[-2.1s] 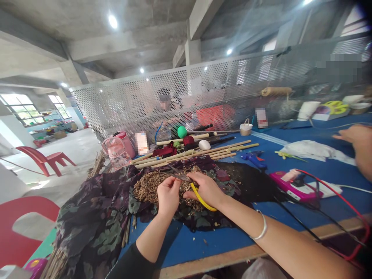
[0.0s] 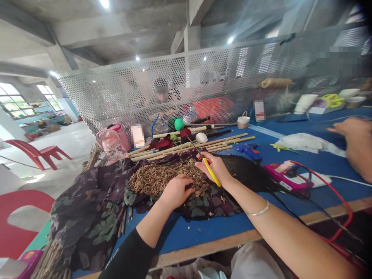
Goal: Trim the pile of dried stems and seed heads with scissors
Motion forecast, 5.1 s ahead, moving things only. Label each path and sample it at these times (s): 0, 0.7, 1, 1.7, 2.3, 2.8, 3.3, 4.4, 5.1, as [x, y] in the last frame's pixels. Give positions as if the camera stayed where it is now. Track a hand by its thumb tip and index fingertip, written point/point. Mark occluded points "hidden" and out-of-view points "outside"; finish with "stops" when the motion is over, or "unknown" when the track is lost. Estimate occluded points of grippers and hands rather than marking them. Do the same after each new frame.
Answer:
scissors with yellow and red handles: [205, 162] [204, 163] [208, 159] [202, 165] [190, 178] stops
left hand: [195, 191]/[196, 183] [167, 172]/[167, 166] [199, 179]/[203, 179] [173, 167]/[175, 173] [177, 168]/[176, 170] [176, 169]/[178, 173] [177, 171]/[181, 171] [177, 170]/[180, 174] [175, 170]/[177, 175]
right hand: [196, 163]/[197, 157] [195, 166]/[196, 160] [199, 161]/[200, 155] [193, 168]/[194, 161] [182, 186]/[183, 168] [182, 183]/[183, 170] [181, 187]/[183, 168] [181, 187]/[181, 169] [181, 183]/[185, 178]

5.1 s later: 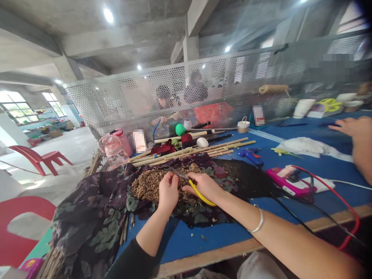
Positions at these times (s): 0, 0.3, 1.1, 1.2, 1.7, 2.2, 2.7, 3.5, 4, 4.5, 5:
scissors with yellow and red handles: [192, 184] [192, 184] [192, 184] [192, 184] [192, 184] [203, 173] [202, 174] [200, 175] [199, 176] [193, 184] [193, 184]
left hand: [177, 175]/[179, 180] [177, 174]/[178, 180] [177, 176]/[180, 177] [177, 176]/[180, 179] [176, 177]/[179, 181] [178, 184]/[179, 184] [184, 196]/[186, 196] [184, 196]/[189, 198] [177, 175]/[176, 179] [174, 175]/[172, 172] [176, 174]/[170, 172]
right hand: [184, 188]/[187, 183] [184, 187]/[186, 182] [184, 190]/[184, 176] [184, 190]/[184, 176] [185, 188]/[188, 184] [195, 177]/[196, 167] [193, 178]/[193, 168] [192, 180]/[191, 170] [192, 181]/[192, 170] [185, 192]/[186, 175] [184, 188]/[188, 177]

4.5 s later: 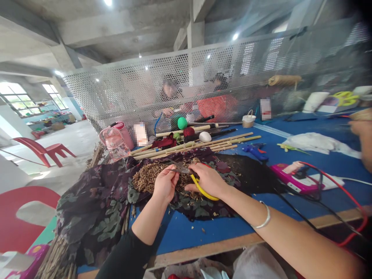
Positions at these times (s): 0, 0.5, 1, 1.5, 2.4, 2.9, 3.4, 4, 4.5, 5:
scissors with yellow and red handles: [195, 178] [195, 179] [195, 178] [196, 178] [204, 169] [206, 166] [196, 180] [195, 175] [198, 172] [198, 172]
left hand: [175, 169]/[173, 166] [178, 168]/[172, 166] [177, 170]/[169, 164] [177, 170]/[167, 161] [183, 175]/[181, 171] [178, 173]/[178, 171] [169, 166]/[168, 166] [174, 170]/[173, 168] [170, 166]/[171, 167] [168, 167]/[169, 164]
right hand: [186, 186]/[188, 169] [186, 182]/[190, 171] [188, 181]/[195, 178] [188, 186]/[189, 171] [196, 174]/[198, 162] [198, 168]/[200, 160] [188, 191]/[188, 169] [187, 179]/[191, 168] [191, 175]/[194, 163] [192, 174]/[195, 164]

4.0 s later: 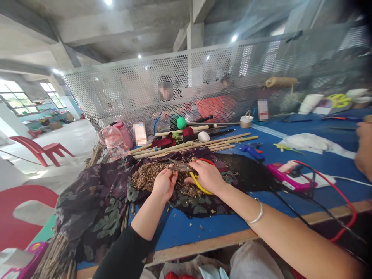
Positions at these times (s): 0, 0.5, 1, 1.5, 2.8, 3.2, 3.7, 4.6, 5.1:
left hand: [173, 169]/[172, 167] [169, 165]/[170, 165] [168, 165]/[169, 163] [173, 167]/[171, 161] [177, 169]/[175, 170] [177, 167]/[176, 170] [177, 165]/[180, 169] [176, 176]/[174, 165] [176, 169]/[176, 164]
right hand: [186, 178]/[189, 167] [189, 173]/[193, 162] [191, 173]/[193, 163] [187, 183]/[188, 164] [188, 178]/[194, 174] [188, 179]/[192, 171] [193, 177]/[192, 172] [198, 172]/[194, 170] [195, 172]/[190, 165]

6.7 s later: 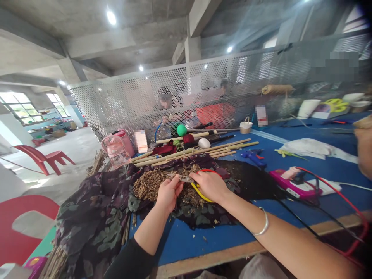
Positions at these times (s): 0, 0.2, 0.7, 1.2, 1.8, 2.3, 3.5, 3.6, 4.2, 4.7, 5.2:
scissors with yellow and red handles: [194, 183] [193, 182] [200, 170] [201, 164] [198, 173] [194, 181] [203, 176] [205, 173] [209, 175] [206, 178] [201, 184]
left hand: [179, 175]/[179, 178] [182, 177]/[179, 177] [179, 179]/[178, 175] [179, 178]/[180, 174] [171, 172]/[168, 170] [177, 175]/[174, 173] [174, 177]/[173, 175] [176, 179]/[177, 176] [192, 183]/[196, 184] [175, 173]/[174, 176] [175, 173]/[174, 177]
right hand: [198, 182]/[192, 177] [197, 182]/[191, 177] [201, 171]/[194, 162] [203, 163]/[197, 163] [193, 175]/[192, 165] [187, 186]/[187, 173] [197, 183]/[197, 175] [198, 180]/[198, 172] [202, 176]/[201, 169] [199, 179]/[199, 173] [193, 190]/[193, 176]

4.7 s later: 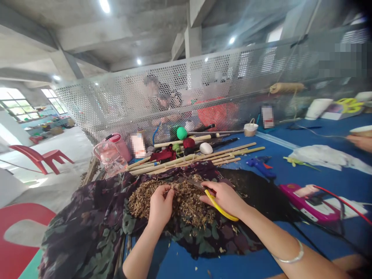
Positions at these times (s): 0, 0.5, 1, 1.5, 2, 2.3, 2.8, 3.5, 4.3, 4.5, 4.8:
scissors with yellow and red handles: [209, 194] [203, 202] [201, 203] [202, 201] [201, 202] [201, 203] [201, 206] [204, 204] [208, 194] stops
left hand: [174, 189]/[173, 191] [174, 189]/[173, 193] [180, 199]/[178, 197] [184, 195]/[185, 201] [184, 195]/[186, 199] [184, 196]/[186, 201] [181, 198]/[183, 205] [184, 196]/[184, 207] [175, 196]/[176, 189] [179, 207]/[182, 192] [175, 198]/[177, 190]
right hand: [201, 196]/[200, 187] [195, 211]/[194, 192] [193, 208]/[193, 193] [194, 204]/[194, 191] [192, 212]/[193, 190] [192, 212]/[192, 192] [192, 209]/[195, 202] [195, 205]/[199, 204] [200, 204]/[201, 187] stops

